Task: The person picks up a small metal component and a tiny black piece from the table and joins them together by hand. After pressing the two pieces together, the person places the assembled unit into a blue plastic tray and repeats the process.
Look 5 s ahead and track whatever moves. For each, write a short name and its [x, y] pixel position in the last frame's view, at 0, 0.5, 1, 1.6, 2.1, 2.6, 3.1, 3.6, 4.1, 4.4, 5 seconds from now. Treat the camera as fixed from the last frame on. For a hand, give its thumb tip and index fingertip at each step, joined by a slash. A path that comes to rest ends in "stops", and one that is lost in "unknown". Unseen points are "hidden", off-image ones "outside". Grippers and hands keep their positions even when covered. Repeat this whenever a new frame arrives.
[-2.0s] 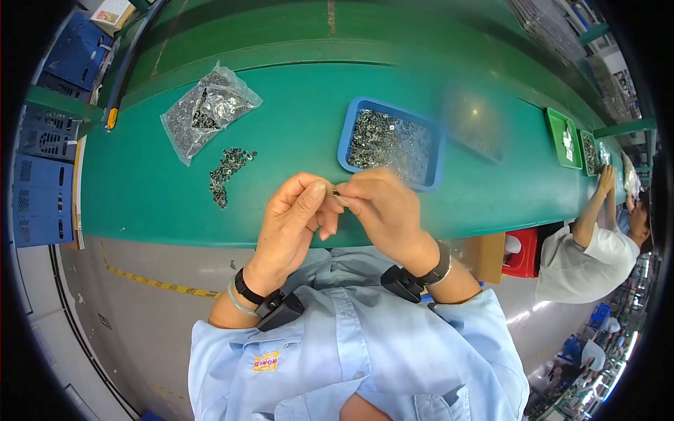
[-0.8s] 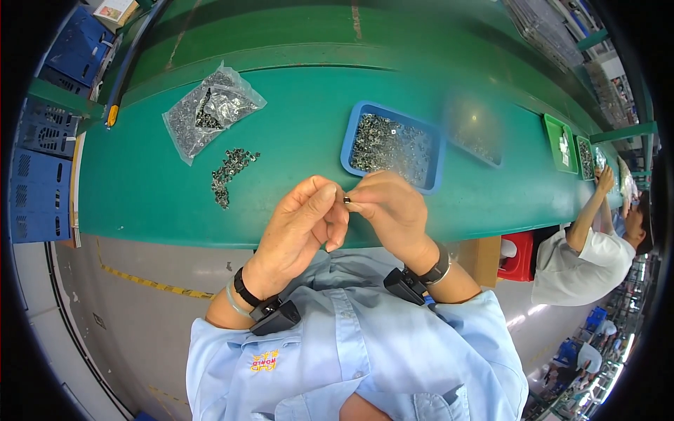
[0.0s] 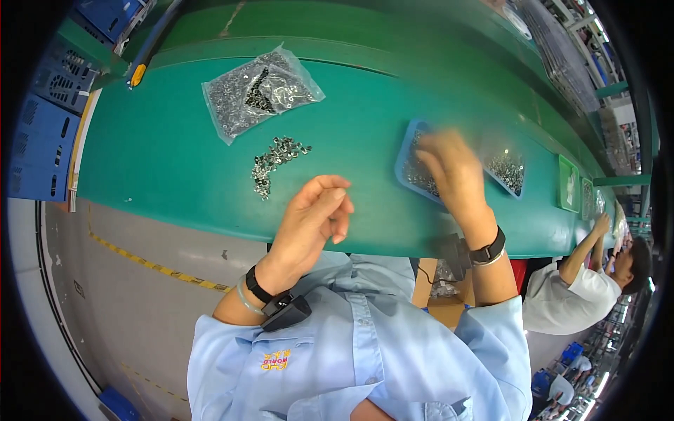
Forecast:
small black and metal component: hidden [320, 153] [368, 197] [388, 205] [398, 211] [404, 214] [408, 222] [404, 213] [436, 178] hidden hidden
left hand: [340, 190]/[349, 189] [301, 185]/[311, 181] [354, 188]/[365, 195] [379, 197]/[385, 204] [390, 203]/[393, 213] [395, 205]/[397, 214] [398, 212]/[405, 217] [393, 200]/[396, 209] [381, 197]/[388, 197] [321, 196]/[331, 190] [318, 176]/[330, 169]
right hand: [424, 155]/[424, 147] [328, 161]/[326, 148] [371, 205]/[375, 190] [392, 215]/[399, 204] [400, 220]/[408, 210] [407, 221]/[414, 213] [407, 227]/[416, 220] [403, 219]/[412, 210] [442, 184]/[446, 178] [352, 153]/[353, 143] [341, 165]/[342, 156]

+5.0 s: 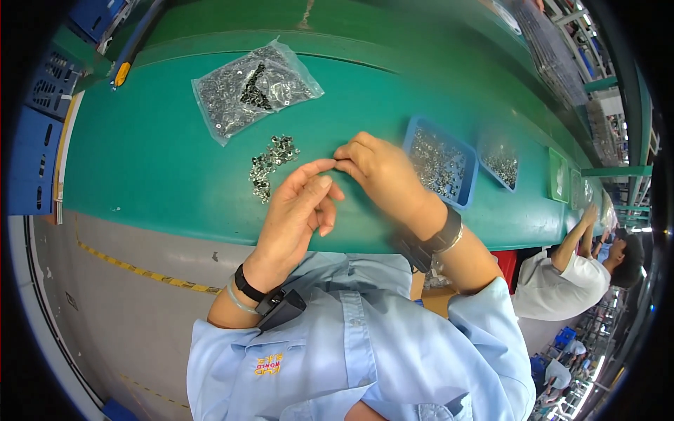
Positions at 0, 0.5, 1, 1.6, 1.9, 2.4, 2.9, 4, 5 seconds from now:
small black and metal component: [335, 161] [355, 174] [356, 174] [380, 192] [390, 200] [397, 201] [400, 202] [402, 208] hidden
left hand: [323, 177]/[333, 168] [344, 173]/[353, 174] [332, 169]/[337, 172] [370, 189]/[375, 199] [381, 193]/[384, 204] [386, 193]/[389, 202] [391, 196]/[392, 203] [396, 198]/[395, 207] [377, 192]/[382, 199]
right hand: [343, 164]/[344, 155] [361, 183]/[365, 169] [363, 182]/[367, 168] [384, 201]/[388, 187] [394, 209]/[400, 197] [397, 210]/[406, 200] [398, 209]/[407, 200] [402, 215]/[407, 206] [425, 184]/[430, 175]

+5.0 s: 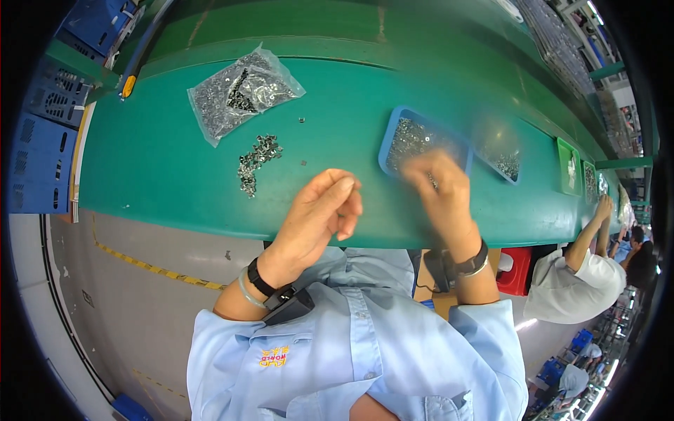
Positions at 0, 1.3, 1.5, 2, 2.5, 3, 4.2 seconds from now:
small black and metal component: [303, 162] [359, 190] [366, 190] [373, 199] [376, 197] [382, 206] hidden
left hand: [351, 183]/[358, 191] [346, 183]/[355, 187] [356, 185]/[362, 189] [365, 192]/[368, 199] [365, 190]/[369, 196] [368, 196]/[376, 204] [369, 180]/[375, 186]
right hand: [409, 174]/[412, 165] [363, 199]/[369, 188] [372, 197]/[378, 188] [375, 208]/[382, 198] [381, 205]/[388, 198] [384, 213]/[392, 204] [415, 180]/[419, 172]

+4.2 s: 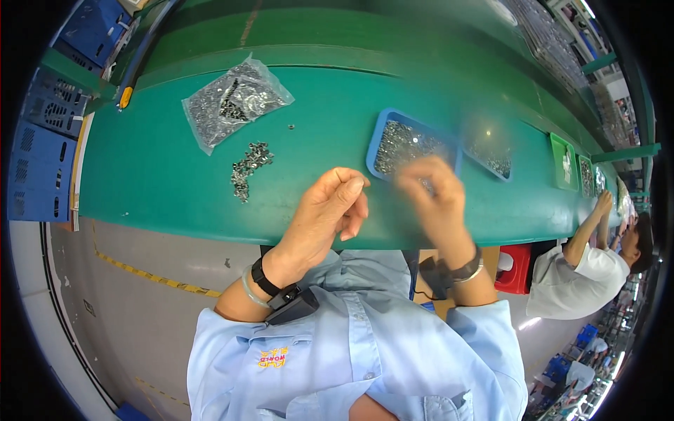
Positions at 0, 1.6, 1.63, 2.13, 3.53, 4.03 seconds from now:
small black and metal component: [291, 126] [357, 195] [357, 195] [358, 196] [367, 206] [371, 201]
left hand: [355, 183]/[362, 188] [345, 191]/[352, 194] [346, 190]/[352, 194] [347, 191]/[353, 196] [357, 196]/[356, 203] [356, 193]/[361, 203]
right hand: [401, 182]/[405, 173] [360, 202]/[363, 190] [361, 203]/[364, 190] [358, 206]/[364, 196] [365, 212]/[371, 203] [368, 207]/[375, 200]

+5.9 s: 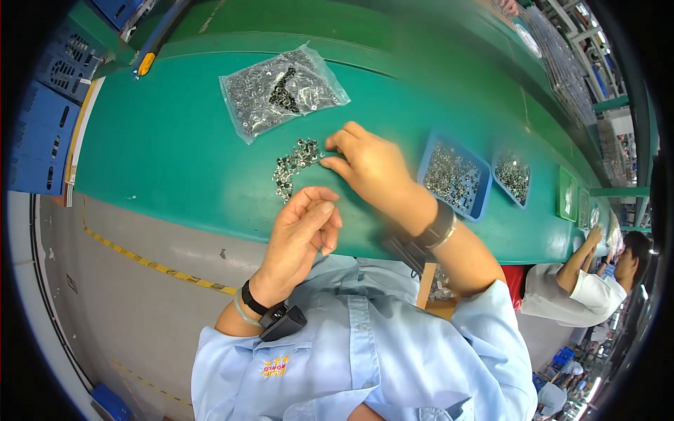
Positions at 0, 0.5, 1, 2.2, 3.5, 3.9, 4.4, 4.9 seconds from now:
small black and metal component: [322, 155] [359, 186] [402, 201] [407, 210] [426, 225] [424, 226] [426, 220] hidden
left hand: [326, 203]/[334, 197] [344, 185]/[356, 182] [391, 196]/[401, 192] [400, 200]/[404, 207] [416, 211]/[422, 223] [417, 216]/[417, 222] [419, 212]/[420, 217] [399, 203]/[402, 204]
right hand: [334, 158]/[336, 149] [366, 190]/[368, 179] [405, 206]/[412, 191] [406, 216]/[416, 207] [423, 230]/[433, 223] [421, 231]/[428, 225] [422, 226]/[432, 221] [452, 186]/[459, 180]

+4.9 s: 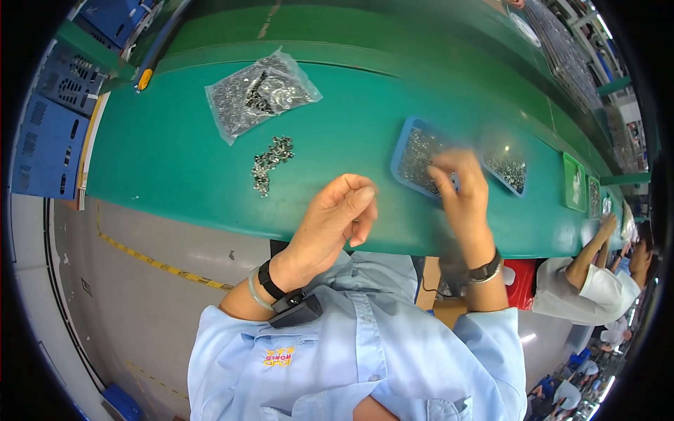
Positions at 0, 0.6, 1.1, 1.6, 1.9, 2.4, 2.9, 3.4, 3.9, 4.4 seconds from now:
small black and metal component: hidden [291, 144] [332, 153] [331, 157] [332, 178] [342, 186] [351, 190] [364, 196] [372, 204] [378, 200]
left hand: [365, 191]/[372, 193] [297, 190]/[307, 184] [297, 177]/[307, 167] [306, 180]/[319, 175] [320, 180]/[334, 183] [329, 180]/[343, 190] [337, 184]/[353, 191] [348, 187]/[360, 194] [362, 194]/[369, 198] [368, 191]/[373, 194]
right hand: [429, 173]/[435, 165] [300, 143]/[301, 135] [340, 141]/[337, 132] [340, 163]/[337, 152] [342, 183]/[340, 174] [349, 198]/[347, 182] [356, 198]/[362, 187] [367, 204]/[373, 193] [376, 210]/[382, 201] [381, 205]/[387, 198]

